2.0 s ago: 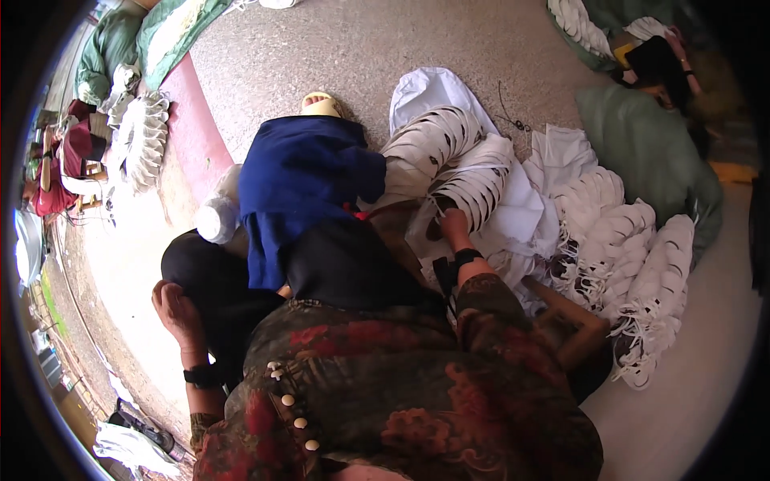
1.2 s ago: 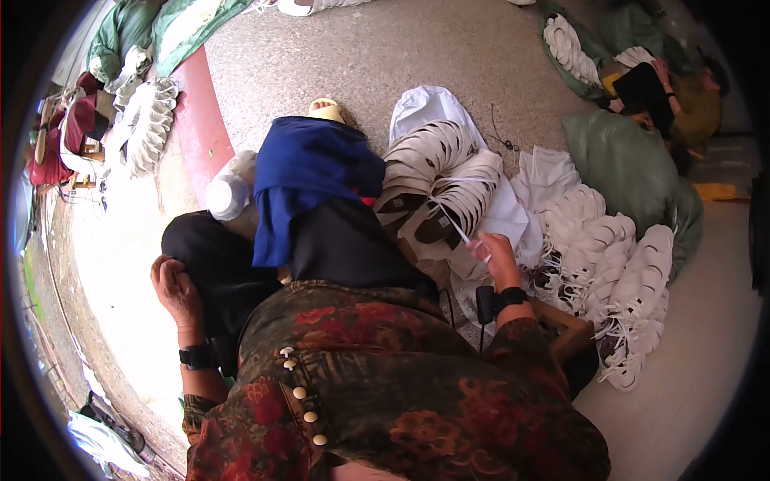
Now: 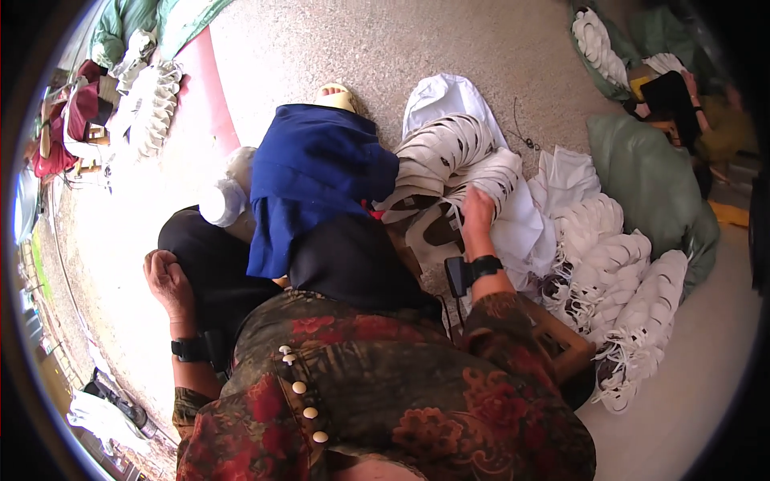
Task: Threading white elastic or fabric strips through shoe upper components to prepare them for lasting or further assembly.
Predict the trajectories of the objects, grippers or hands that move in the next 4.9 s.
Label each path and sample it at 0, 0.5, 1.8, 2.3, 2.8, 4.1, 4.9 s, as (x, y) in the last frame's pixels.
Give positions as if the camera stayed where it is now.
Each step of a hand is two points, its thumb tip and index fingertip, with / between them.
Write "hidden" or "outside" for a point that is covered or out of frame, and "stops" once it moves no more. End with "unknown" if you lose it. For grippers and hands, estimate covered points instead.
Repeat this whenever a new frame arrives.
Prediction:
white fabric tie strip: (457, 207) (488, 212) (442, 191) (495, 39) hidden outside (379, 87)
left hand: (168, 266)/(171, 262) (171, 273)/(173, 269) (170, 268)/(172, 264) (175, 264)/(175, 259) (371, 220)/(382, 228) (221, 242)/(216, 230) (172, 276)/(169, 267)
right hand: (469, 184)/(465, 200) (555, 214)/(546, 222) (444, 204)/(447, 213) unknown

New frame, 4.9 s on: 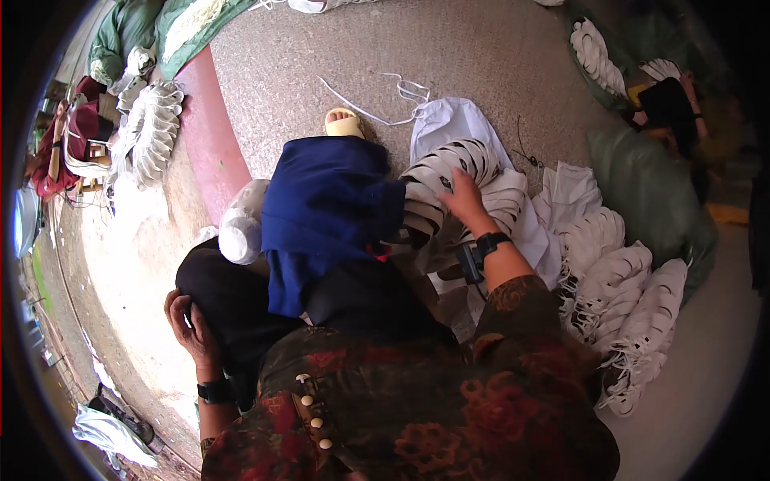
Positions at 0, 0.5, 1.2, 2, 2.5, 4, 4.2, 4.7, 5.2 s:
small stack of white shoe uppers: (423, 202) (420, 190) (421, 186) (446, 192) (500, 181) (293, 354) (290, 370) (109, 296) (230, 230)
left hand: (192, 307)/(188, 298) (187, 306)/(184, 300) (182, 304)/(179, 299) (188, 298)/(187, 294) (212, 299)/(188, 275) (283, 381)/(267, 326) (293, 397)/(276, 341) (166, 351)/(119, 309) (267, 269)/(249, 237)
right hand: (439, 195)/(453, 167) (423, 211)/(435, 182) (430, 203)/(436, 181) (463, 209)/(463, 177) (547, 173)/(481, 136) (340, 361)/(327, 301) (321, 378)/(308, 326) (177, 290)/(162, 233) (384, 229)/(364, 189)

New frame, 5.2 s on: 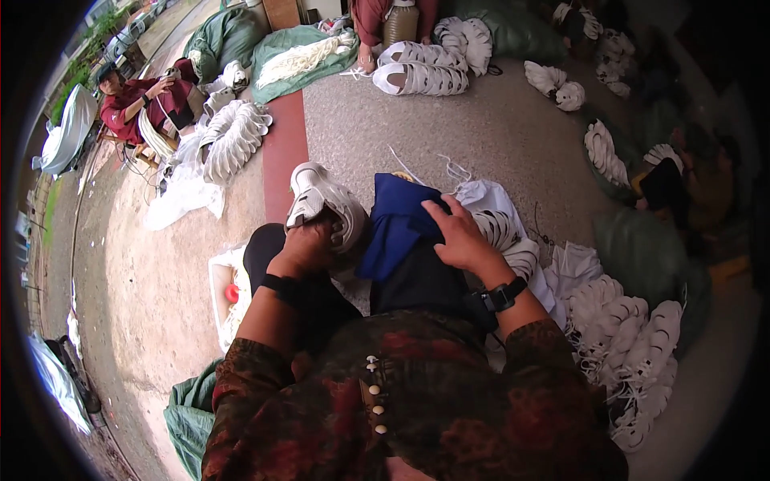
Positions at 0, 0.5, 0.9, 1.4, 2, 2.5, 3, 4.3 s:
blue cloth: (399, 219) (421, 248) (416, 257) (415, 248) (412, 244) (412, 244) (412, 244) (406, 253)
left hand: (337, 251)/(333, 221) (334, 248)/(334, 221) (336, 244)/(333, 222) (345, 239)/(345, 212) (342, 268)/(346, 254) (329, 235)/(314, 213) (325, 245)/(320, 221) (256, 259)/(257, 254)
right hand: (441, 233)/(434, 200) (470, 265)/(466, 252) (435, 238)/(446, 209) (434, 208)/(443, 196) (354, 220)/(357, 194) (356, 236)/(355, 197) (376, 230)/(364, 201) (391, 205)/(390, 188)

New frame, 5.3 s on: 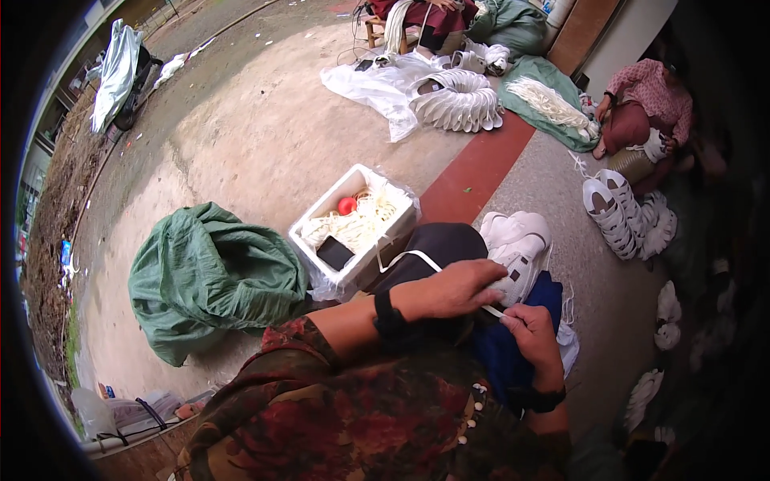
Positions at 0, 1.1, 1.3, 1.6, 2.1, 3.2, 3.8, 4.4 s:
cream flat shoelace: (427, 260) (504, 255) (505, 255) (507, 253) (509, 253) (517, 260) (505, 250) (523, 259)
left hand: (496, 296)/(499, 275) (502, 253)/(501, 249) (502, 253)/(499, 249) (504, 251)/(503, 248) (505, 252)/(504, 249) (498, 254)/(499, 249) (477, 237)/(477, 234) (420, 205)/(418, 205)
right hand: (507, 318)/(508, 322) (511, 263)/(521, 261) (510, 261)/(517, 260) (512, 258)/(518, 258) (512, 261)/(525, 256) (536, 275)/(538, 272) (528, 261)/(530, 264) (624, 340)/(624, 339)

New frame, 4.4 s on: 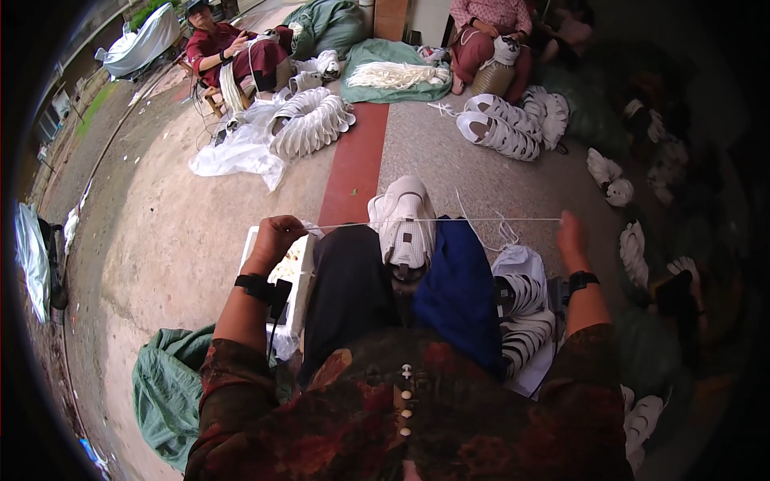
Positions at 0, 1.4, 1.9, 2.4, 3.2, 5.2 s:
small stack of white shoe uppers: (404, 225) (404, 225) (404, 225) (404, 207) (404, 217) (402, 205)
cream flat shoelace: (415, 220) (368, 232) (369, 231) (362, 226) (391, 222) (400, 220)
left hand: (303, 233)/(302, 233) (300, 281)/(295, 287) (316, 265)/(312, 268) (411, 234)/(410, 231) (383, 260)/(386, 256) (402, 235)/(396, 231)
right hand: (564, 223)/(564, 222) (421, 219)/(427, 225) (415, 219)/(422, 222) (419, 231)/(416, 228) (407, 227)/(408, 227) (405, 227)/(403, 225)

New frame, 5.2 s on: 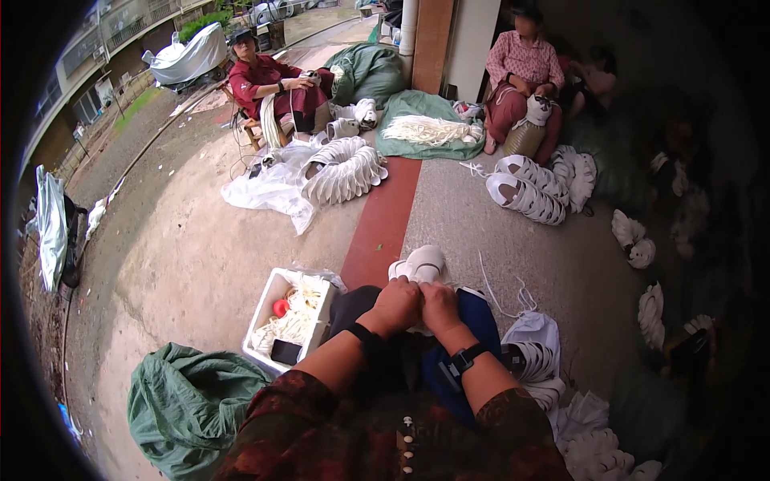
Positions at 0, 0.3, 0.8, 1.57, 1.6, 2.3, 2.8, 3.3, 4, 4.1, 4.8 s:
small stack of white shoe uppers: (421, 274) (420, 275) (417, 280) (427, 296) stops
cream flat shoelace: (417, 286) (414, 288) (411, 298) (434, 307) (434, 307) (426, 307) (424, 312) (437, 299) (560, 298) stops
left hand: (418, 301)/(413, 296) (411, 291)/(410, 288) (406, 288)/(404, 287) (422, 348)/(418, 344) (423, 353)/(419, 350) (421, 315)/(423, 311) (418, 319)/(421, 316) (420, 335)/(433, 317) (406, 287)/(406, 281) (408, 285)/(406, 279) (415, 274)/(415, 270)
right hand: (422, 294)/(421, 291) (418, 294)/(419, 292) (415, 313)/(418, 319) (456, 313)/(452, 310) (451, 317)/(446, 314) (425, 319)/(422, 326) (422, 323)/(421, 332) (448, 284)/(448, 297) unknown

